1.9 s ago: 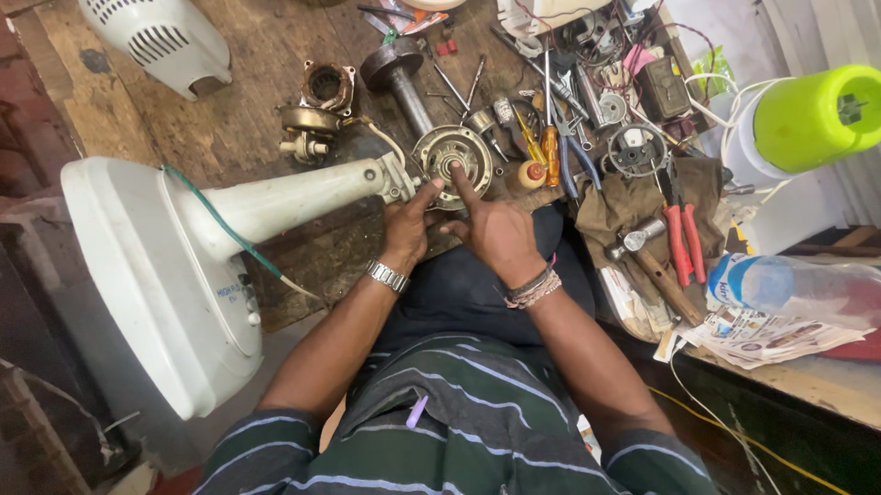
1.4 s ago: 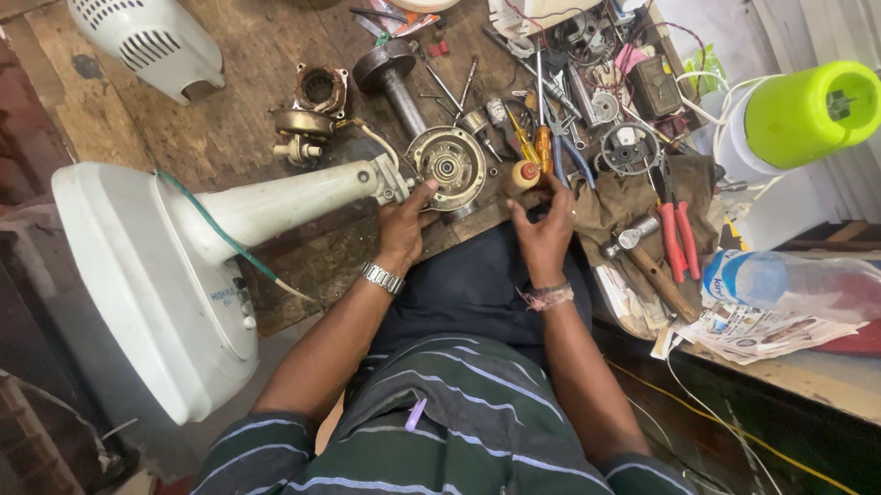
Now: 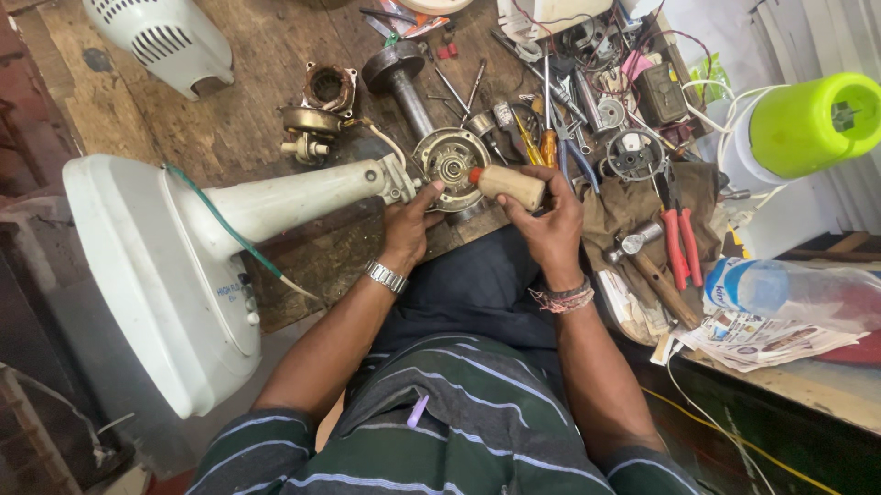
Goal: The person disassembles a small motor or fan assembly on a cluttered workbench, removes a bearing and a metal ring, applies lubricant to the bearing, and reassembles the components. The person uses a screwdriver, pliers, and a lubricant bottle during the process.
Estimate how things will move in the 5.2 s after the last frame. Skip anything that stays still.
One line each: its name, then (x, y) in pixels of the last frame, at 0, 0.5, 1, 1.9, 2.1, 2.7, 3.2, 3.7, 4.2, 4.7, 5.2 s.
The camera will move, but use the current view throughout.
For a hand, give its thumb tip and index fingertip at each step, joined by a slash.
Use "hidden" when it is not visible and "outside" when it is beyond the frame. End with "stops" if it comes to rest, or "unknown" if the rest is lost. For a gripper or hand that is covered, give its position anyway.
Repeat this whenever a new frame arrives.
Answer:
right hand: (502, 198)/(524, 171) (504, 201)/(529, 174) (507, 202)/(532, 173) (508, 195)/(533, 167) (506, 194)/(532, 167) (517, 195)/(548, 163) (507, 197)/(537, 167) (500, 197)/(527, 167) (502, 199)/(528, 171) (503, 201)/(530, 171) (509, 200)/(536, 171)

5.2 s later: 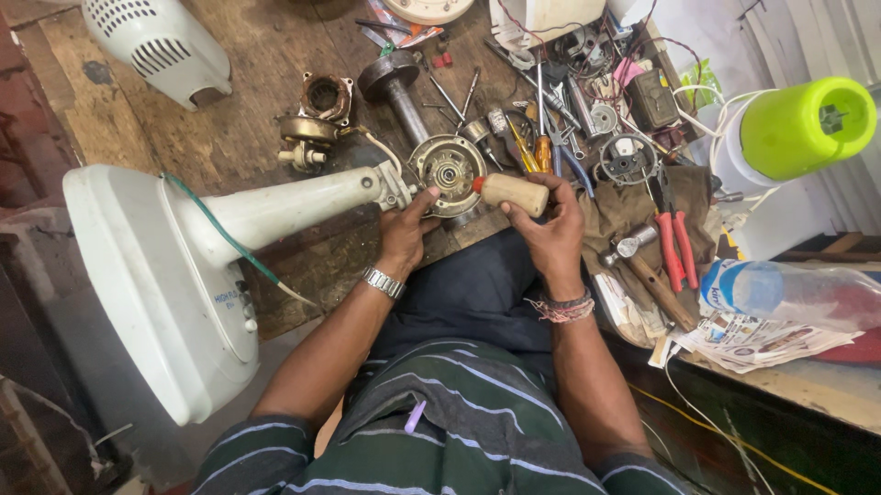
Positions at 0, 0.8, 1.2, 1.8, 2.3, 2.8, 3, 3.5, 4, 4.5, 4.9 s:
right hand: (505, 205)/(532, 177) (505, 199)/(532, 173) (512, 196)/(542, 168) (508, 199)/(536, 171) (507, 201)/(535, 173) (545, 199)/(528, 187) (544, 198)/(529, 186) (541, 201)/(531, 189) (540, 201)/(529, 189) (515, 208)/(550, 180) (495, 211)/(527, 182)

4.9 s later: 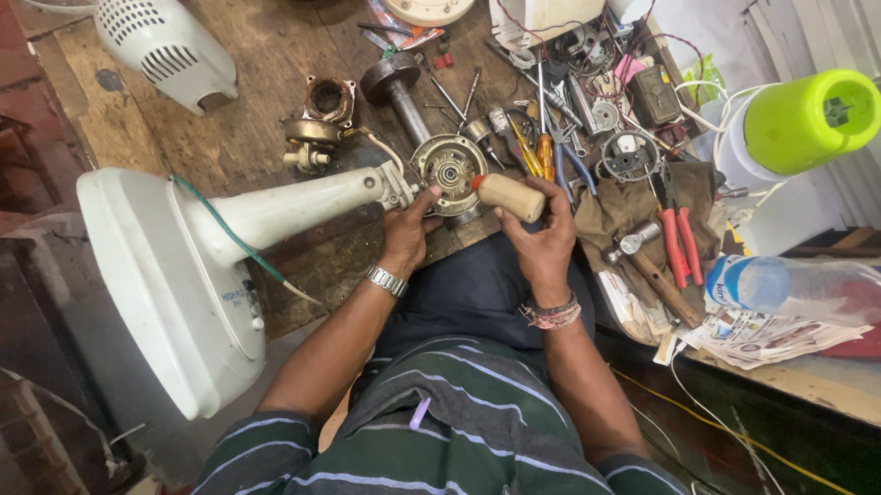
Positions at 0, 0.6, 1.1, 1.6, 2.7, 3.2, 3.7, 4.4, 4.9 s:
small lubricant bottle with red cap: (509, 195) (503, 195) (503, 195) (540, 187) (511, 192) (511, 191) (513, 191) (605, 172) (585, 133)
left hand: (434, 191)/(427, 180) (436, 192)/(428, 182) (435, 193)/(428, 181) (436, 193)/(427, 180) (436, 192)/(429, 180) (436, 192)/(427, 180) (435, 192)/(428, 181) (419, 199)/(411, 188) (390, 230)/(379, 222)
right hand: (498, 210)/(529, 180) (493, 210)/(522, 181) (493, 209)/(523, 182) (547, 196)/(563, 182) (501, 204)/(534, 180) (500, 205)/(533, 179) (504, 203)/(539, 177) (600, 187)/(629, 182) (576, 134)/(607, 115)

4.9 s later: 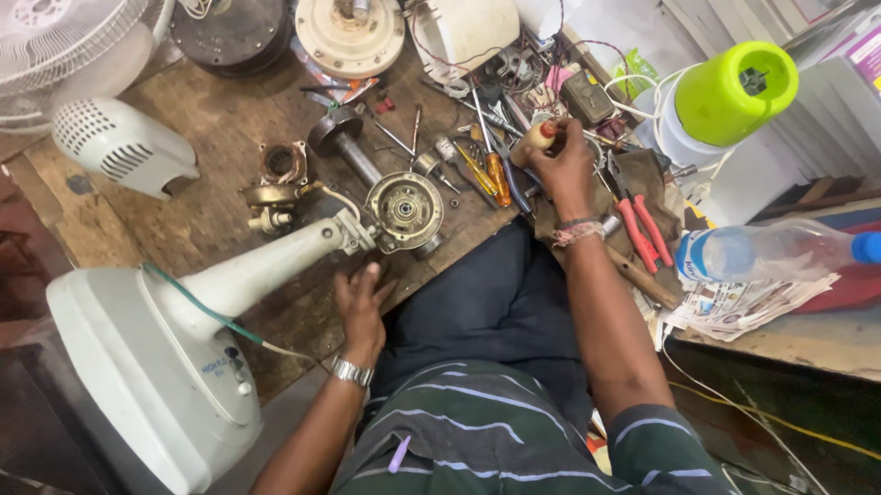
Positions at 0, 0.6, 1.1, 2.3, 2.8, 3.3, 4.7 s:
left hand: (371, 270)/(361, 264) (386, 294)/(361, 276) (384, 290)/(357, 270) (393, 284)/(370, 267) (394, 279)/(373, 265) (392, 273)/(370, 258) (388, 273)/(368, 259)
right hand: (529, 144)/(554, 121) (535, 145)/(553, 125) (551, 248)/(562, 222) (557, 221)/(568, 228) (568, 223)/(568, 209) (557, 216)/(576, 225) (556, 218)/(572, 219)

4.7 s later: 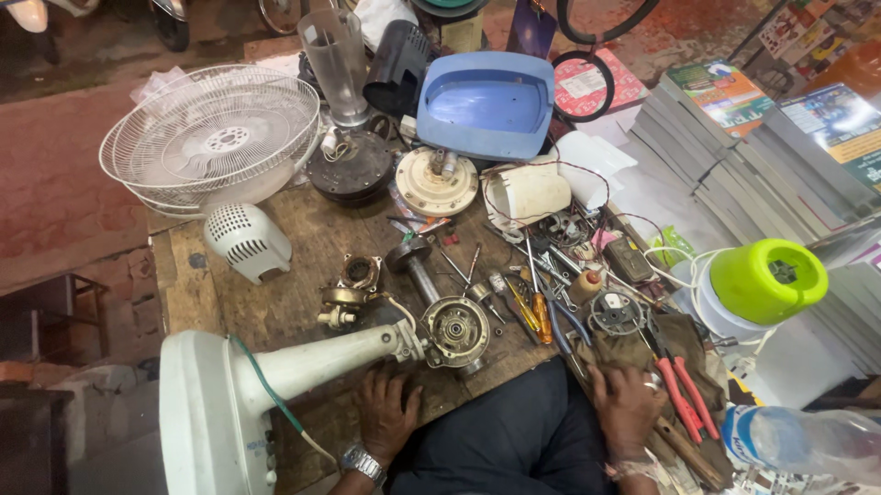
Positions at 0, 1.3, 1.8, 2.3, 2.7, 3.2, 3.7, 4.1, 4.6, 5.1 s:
left hand: (420, 388)/(404, 370) (427, 386)/(414, 375) (423, 392)/(413, 378) (421, 392)/(410, 380) (416, 391)/(406, 381) (421, 394)/(418, 392) (399, 369)/(379, 317) (380, 286)/(350, 250) (387, 287)/(356, 248) (374, 278)/(349, 264)
right hand: (594, 365)/(610, 368) (582, 374)/(593, 360) (583, 363)/(594, 350) (590, 381)/(600, 367) (614, 491)/(638, 494) (497, 378)/(511, 352) (497, 375)/(498, 362) (496, 373)/(497, 364) (464, 390)/(500, 330) (443, 370)/(451, 295)

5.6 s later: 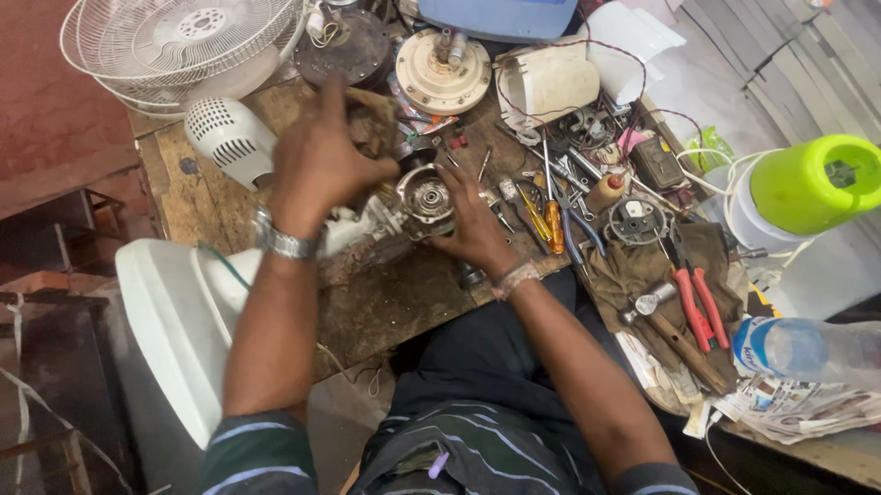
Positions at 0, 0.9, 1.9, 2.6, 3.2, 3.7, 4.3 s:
white fan stand with motor housing: (234, 290) (255, 301) (255, 301) (255, 301) (255, 301) (262, 297) (248, 302)
square motor stator with copper windings: (366, 127) (488, 218) (457, 224) (455, 226) (461, 225) (461, 218) (456, 216)
metal motor end cover with gearbox: (373, 217) (437, 228) (470, 293) (470, 288) (487, 285) (473, 277) (462, 283)
left hand: (396, 169)/(340, 79) (455, 260)/(442, 165) (474, 326)/(456, 317) (464, 319)/(451, 304) (455, 307)/(456, 280) (404, 260)/(405, 218) (383, 266)/(392, 228)
right hand: (427, 241)/(440, 163) (502, 221)/(502, 192) (469, 213)/(450, 187) (464, 216)/(454, 172) (471, 335)/(496, 266) (489, 311)/(473, 276) (465, 308)/(457, 270)

